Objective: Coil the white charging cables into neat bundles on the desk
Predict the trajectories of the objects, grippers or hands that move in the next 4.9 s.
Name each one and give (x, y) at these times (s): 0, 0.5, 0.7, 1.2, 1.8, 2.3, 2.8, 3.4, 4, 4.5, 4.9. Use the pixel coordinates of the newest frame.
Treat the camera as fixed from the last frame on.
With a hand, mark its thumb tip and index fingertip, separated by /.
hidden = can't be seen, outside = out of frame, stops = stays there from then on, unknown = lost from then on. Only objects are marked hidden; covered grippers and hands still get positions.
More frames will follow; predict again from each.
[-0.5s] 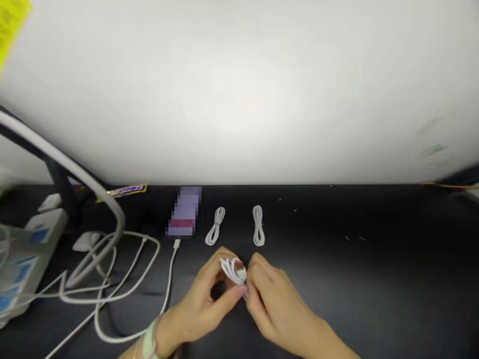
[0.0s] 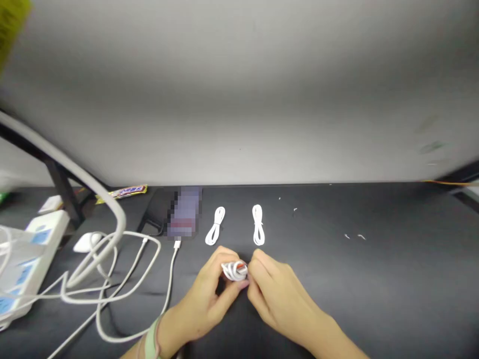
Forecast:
white charging cable bundle: (237, 271) (239, 286) (239, 283) (241, 276) (241, 271) (239, 281) (241, 275) (241, 280) (236, 275) (236, 270) (230, 259)
left hand: (239, 282)/(245, 269) (241, 288)/(249, 285) (240, 292)/(250, 289) (247, 296)/(249, 277) (252, 296)/(242, 272) (244, 286)/(242, 276) (247, 285)/(244, 273) (232, 279)/(248, 285) (244, 286)/(240, 258) (241, 280)/(234, 262) (236, 264)/(231, 244)
right hand: (252, 277)/(251, 288) (248, 275)/(251, 288) (248, 276)/(249, 290) (253, 276)/(250, 288) (253, 280)/(251, 293) (250, 279)/(250, 290) (253, 278)/(252, 289) (248, 273)/(247, 286) (250, 277)/(243, 284) (250, 275)/(244, 285) (243, 271)/(241, 273)

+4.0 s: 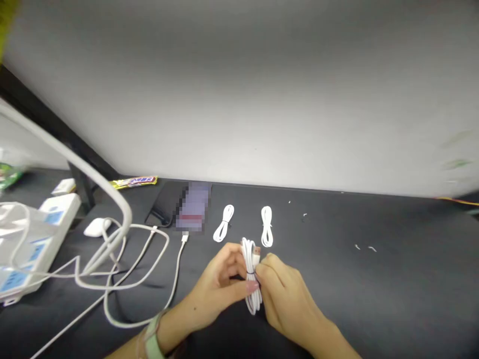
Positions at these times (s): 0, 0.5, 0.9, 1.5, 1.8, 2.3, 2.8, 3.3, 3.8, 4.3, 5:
white charging cable bundle: (251, 275) (252, 270) (245, 258) (279, 228) (257, 233) (251, 231) (245, 223) stops
white charging cable bundle: (224, 223) (224, 223) (224, 223) (224, 223) (227, 239) (226, 244) (235, 241) (236, 252) (253, 258) (260, 286) (239, 276)
black twist tie: hidden hidden hidden hidden hidden hidden (234, 239) (235, 251) hidden hidden (243, 274)
left hand: (258, 288)/(253, 258) (254, 282)/(247, 262) (249, 264)/(243, 244) (228, 251)/(229, 230) (230, 255)/(232, 252) (228, 253)/(220, 244) (232, 251)/(224, 240) (241, 255)/(244, 241) (251, 269)/(256, 254) (244, 276)/(266, 266) (247, 261)/(244, 272)
right hand: (262, 279)/(254, 285) (262, 277)/(255, 286) (255, 272)/(252, 274) (276, 241)/(278, 243) (259, 248)/(259, 249) (253, 253)/(258, 258) (240, 266)/(236, 269) (243, 268)/(244, 265) (256, 259)/(260, 284) (260, 272)/(263, 294) (248, 282)/(252, 297)

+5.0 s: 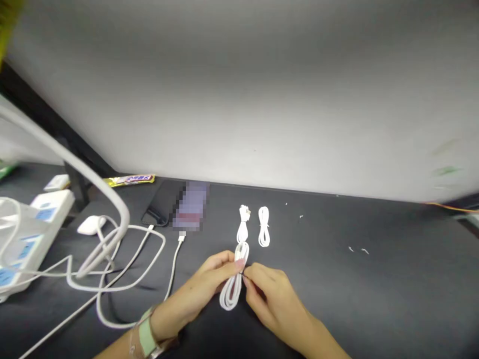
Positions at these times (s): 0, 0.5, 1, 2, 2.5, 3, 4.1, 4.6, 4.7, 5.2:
white charging cable bundle: (236, 275) (242, 270) (247, 272) (252, 292) (243, 268) (243, 270) (248, 268) (259, 274) (259, 274) (246, 277)
black twist tie: (240, 273) (246, 266) (251, 271) (272, 239) (285, 234) hidden (285, 242) stops
left hand: (244, 260)/(241, 271) (247, 268)/(251, 259) (252, 275)/(255, 258) (259, 302)/(265, 275) (244, 261)/(251, 252) (246, 264)/(256, 260) (234, 259)/(241, 257) (216, 250)/(223, 247) (216, 250)/(223, 246) (227, 256)/(232, 250)
right hand: (245, 281)/(249, 295) (252, 271)/(250, 277) (256, 275)/(253, 285) (277, 242)/(275, 245) (294, 232)/(292, 228) (246, 262)/(247, 265) (256, 258)/(259, 265) (275, 258)/(283, 265) (274, 259)/(282, 266) (247, 273)/(253, 276)

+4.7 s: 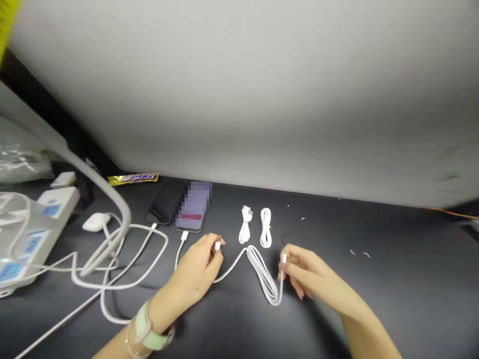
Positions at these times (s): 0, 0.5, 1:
white charging cable bundle: (261, 274) (248, 278) (246, 271)
left hand: (219, 249)/(225, 246) (230, 256)/(234, 251) (245, 279)/(239, 257)
right hand: (277, 260)/(284, 267) (249, 273)/(255, 277) (255, 272)/(256, 263)

